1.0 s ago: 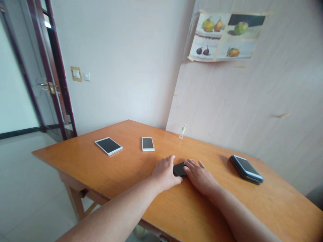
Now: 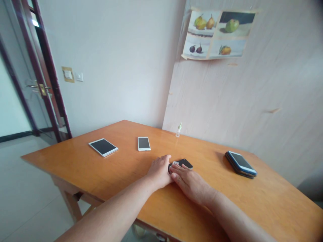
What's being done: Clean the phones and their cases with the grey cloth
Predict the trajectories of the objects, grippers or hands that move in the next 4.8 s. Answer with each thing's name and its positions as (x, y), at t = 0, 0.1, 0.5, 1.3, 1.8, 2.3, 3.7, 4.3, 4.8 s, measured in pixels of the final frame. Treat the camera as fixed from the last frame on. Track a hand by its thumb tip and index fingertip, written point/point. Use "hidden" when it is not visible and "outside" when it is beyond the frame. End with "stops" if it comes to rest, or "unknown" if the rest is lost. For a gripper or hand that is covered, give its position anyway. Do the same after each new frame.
small grey cloth: (175, 165) (176, 165) (180, 169) (176, 166) (173, 164) (175, 163) hidden hidden hidden
left hand: (175, 175)/(171, 158) (175, 176)/(171, 159) (176, 177)/(172, 160) (176, 177)/(172, 161) (174, 175)/(171, 155) (174, 175)/(170, 155) (175, 166)/(172, 171) stops
right hand: (176, 174)/(169, 170) (178, 173)/(172, 170) (179, 179)/(174, 179) (178, 176)/(171, 173) (175, 172)/(167, 168) (178, 173)/(170, 168) (185, 162)/(180, 161) (180, 163)/(174, 163) (181, 162)/(175, 162)

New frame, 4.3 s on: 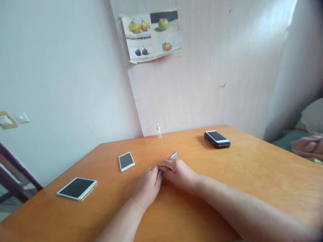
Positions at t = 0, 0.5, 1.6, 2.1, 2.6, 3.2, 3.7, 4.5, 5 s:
black phone with grey back: (169, 162) (168, 162) (163, 165) (163, 167) (164, 168) (166, 165) (165, 166) (165, 163) (165, 168)
small grey cloth: hidden hidden (172, 159) (170, 159) (168, 158) (160, 166) (164, 160) (170, 153) (171, 160)
left hand: (161, 171)/(162, 175) (161, 171)/(162, 175) (163, 177)/(158, 167) (165, 178)/(159, 169) (164, 178)/(158, 169) (161, 178)/(155, 164) (163, 174)/(159, 175) (161, 169)/(163, 167) (164, 177)/(157, 169)
right hand: (164, 167)/(159, 170) (165, 165)/(160, 168) (174, 159)/(172, 160) (171, 165)/(167, 164) (168, 163)/(165, 161) (160, 178)/(156, 175) (162, 178)/(158, 169) (173, 159)/(169, 153) (172, 168)/(169, 163)

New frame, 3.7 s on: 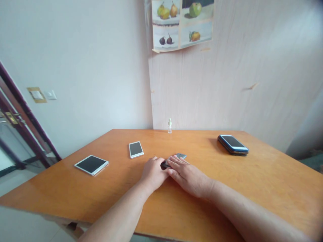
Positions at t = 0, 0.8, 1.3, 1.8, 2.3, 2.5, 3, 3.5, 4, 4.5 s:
small grey cloth: (174, 155) (181, 149) (180, 156) (182, 155) (186, 158) (187, 157) (183, 155) (183, 159) (185, 159) (190, 160)
left hand: (170, 168)/(167, 168) (170, 162)/(171, 162) (171, 171)/(164, 162) (172, 171)/(165, 166) (172, 171)/(165, 166) (173, 171)/(166, 166) (173, 174)/(166, 166) (173, 174)/(166, 167) (172, 174)/(166, 167) (171, 172)/(167, 165)
right hand: (171, 172)/(166, 162) (183, 156)/(179, 148) (180, 164)/(177, 159) (182, 158)/(178, 159) (189, 155)/(186, 154) (189, 158)/(185, 158) (176, 162)/(172, 161) (181, 164)/(180, 164) (187, 163)/(187, 166) (193, 159)/(191, 159)

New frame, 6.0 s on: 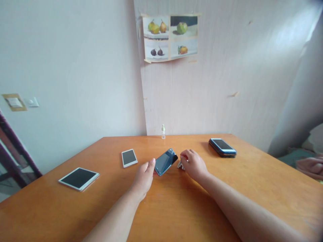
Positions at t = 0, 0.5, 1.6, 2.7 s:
black phone with grey back: (166, 162) (173, 157) (211, 154) (220, 161)
left hand: (156, 160)/(159, 169) (169, 170)/(170, 172) (167, 170)/(167, 173) (147, 165)/(140, 163)
right hand: (183, 157)/(181, 159) (171, 157)/(173, 155) (211, 157)/(217, 155) (190, 160)/(192, 158)

